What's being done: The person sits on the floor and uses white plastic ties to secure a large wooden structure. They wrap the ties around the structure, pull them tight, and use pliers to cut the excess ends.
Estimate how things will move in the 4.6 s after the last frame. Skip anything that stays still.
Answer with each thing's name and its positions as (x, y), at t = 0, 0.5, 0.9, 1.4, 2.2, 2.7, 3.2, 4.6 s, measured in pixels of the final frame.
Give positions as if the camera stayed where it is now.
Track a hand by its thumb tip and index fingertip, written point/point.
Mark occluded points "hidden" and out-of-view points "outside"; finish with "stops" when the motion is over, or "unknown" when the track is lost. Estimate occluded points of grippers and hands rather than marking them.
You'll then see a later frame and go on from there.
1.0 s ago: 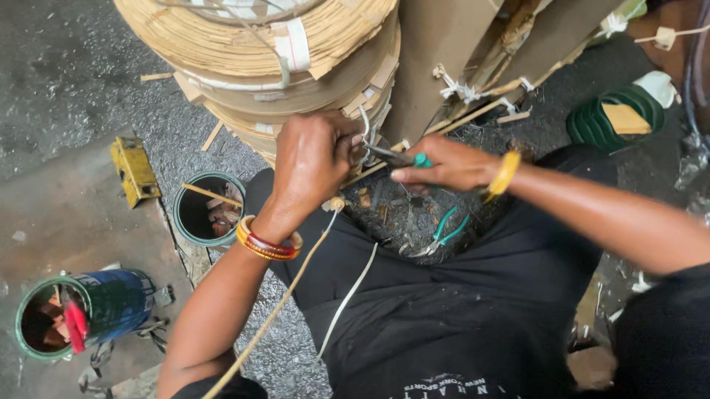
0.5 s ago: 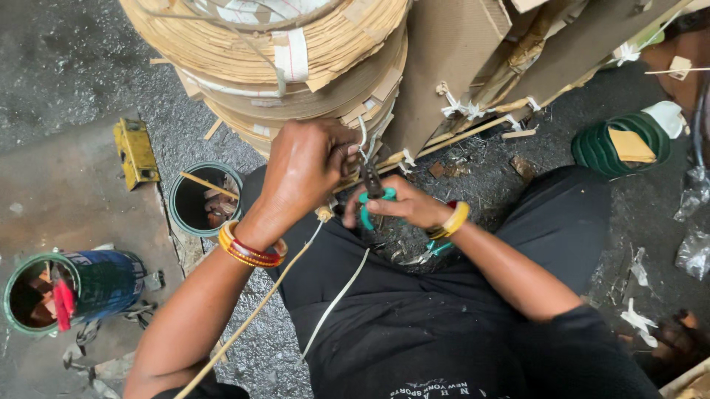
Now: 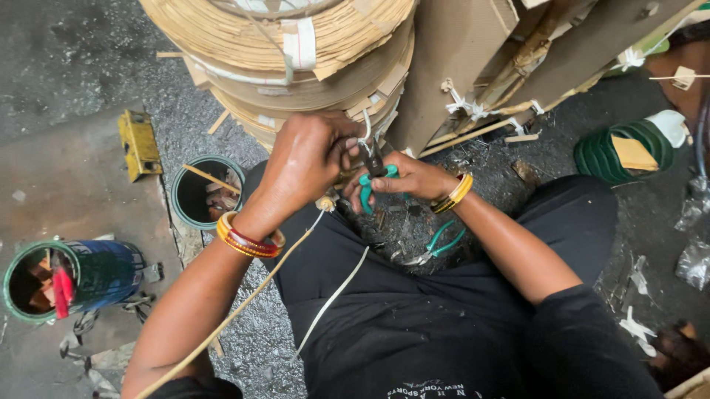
teal-handled cutting pliers: (374, 171) (370, 154) (366, 154) (403, 216) (398, 182) (378, 148) (368, 160) (362, 158)
left hand: (351, 142)/(361, 129) (348, 143)/(355, 138) (348, 147)/(357, 138) (371, 158)/(361, 138) (350, 152)/(359, 131) (353, 142)/(355, 131) (342, 150)/(350, 135) (357, 142)/(360, 98)
right hand: (370, 188)/(350, 195) (367, 173)/(351, 180) (359, 183)/(359, 189) (399, 230)/(402, 224) (396, 197)/(396, 183) (382, 159)/(394, 124) (358, 173)/(358, 169) (353, 171)/(352, 168)

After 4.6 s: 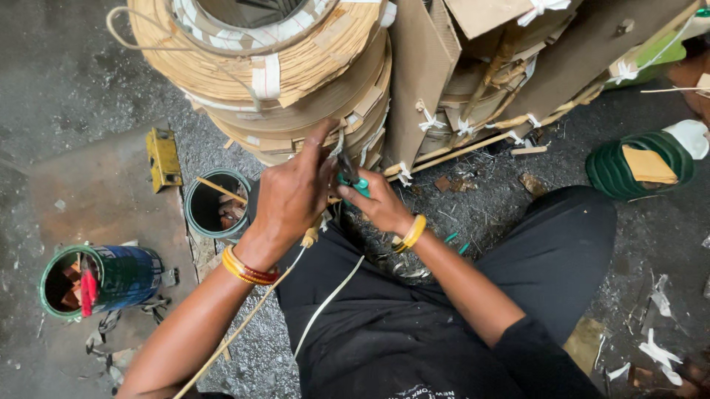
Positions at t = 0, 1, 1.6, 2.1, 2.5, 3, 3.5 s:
teal-handled cutting pliers: (351, 177) (425, 230) (423, 224) (417, 221) (419, 219) (416, 209) (431, 193)
short white tie: (339, 143) (334, 163) (334, 163) (334, 163) (334, 163) (334, 163) hidden
long tan paper-wrapped wire: (244, 324) (244, 324) (180, 369) (184, 340) (238, 165) (214, 244) hidden
left hand: (333, 164)/(330, 124) (301, 183)/(304, 166) (300, 230)/(314, 220) (289, 252)/(294, 230) (289, 203)/(292, 211) (220, 212)/(221, 205) (274, 177)/(287, 176)
right hand: (340, 189)/(342, 187) (431, 242)/(436, 233) (428, 233)/(433, 227) (428, 233)/(434, 225) (430, 231)/(436, 223) (429, 207)/(432, 207) (437, 191)/(438, 182)

